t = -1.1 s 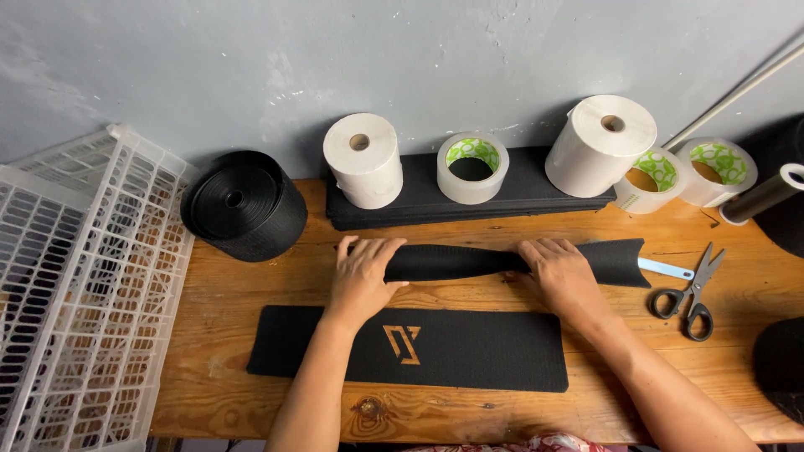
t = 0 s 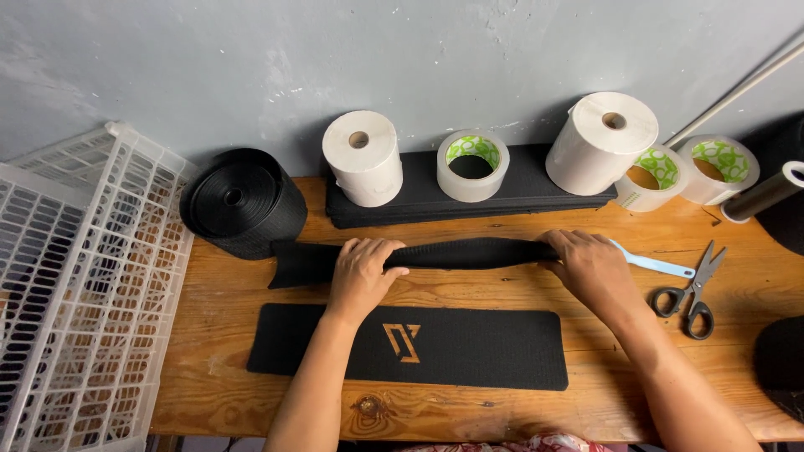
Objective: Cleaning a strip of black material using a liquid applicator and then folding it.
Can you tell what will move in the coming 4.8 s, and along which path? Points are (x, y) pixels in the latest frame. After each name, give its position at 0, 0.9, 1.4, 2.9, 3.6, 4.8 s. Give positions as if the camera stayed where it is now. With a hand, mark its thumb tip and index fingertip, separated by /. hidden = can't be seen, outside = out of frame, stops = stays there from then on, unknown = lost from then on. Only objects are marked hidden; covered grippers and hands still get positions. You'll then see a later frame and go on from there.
left hand: (402, 271)/(402, 246) (421, 281)/(422, 249) (434, 325)/(432, 234) (426, 297)/(421, 253) (424, 278)/(424, 240) (366, 291)/(362, 240)
right hand: (548, 268)/(546, 245) (527, 291)/(520, 236) (519, 313)/(521, 224) (493, 311)/(495, 256) (503, 281)/(515, 251) (526, 278)/(513, 237)

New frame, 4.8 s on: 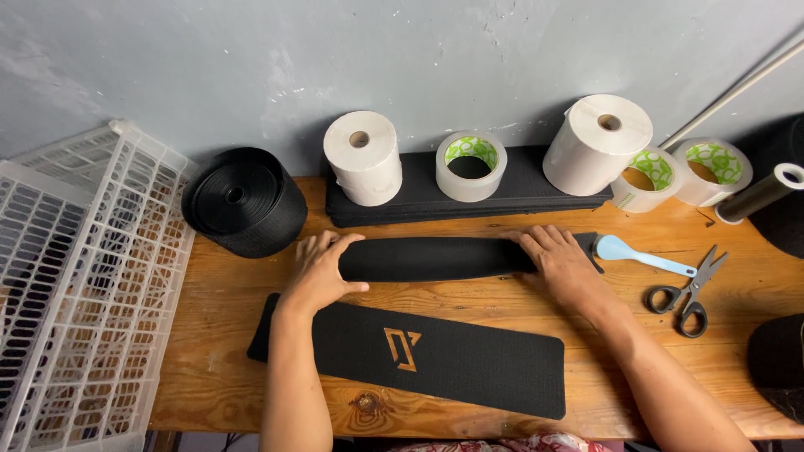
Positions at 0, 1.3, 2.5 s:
plain black strip: (446, 259) (461, 260) (468, 256)
left hand: (365, 289)/(361, 239) (416, 275)/(418, 245) (427, 281)/(430, 236)
right hand: (523, 277)/(510, 237) (502, 289)/(499, 239) (514, 278)/(506, 232)

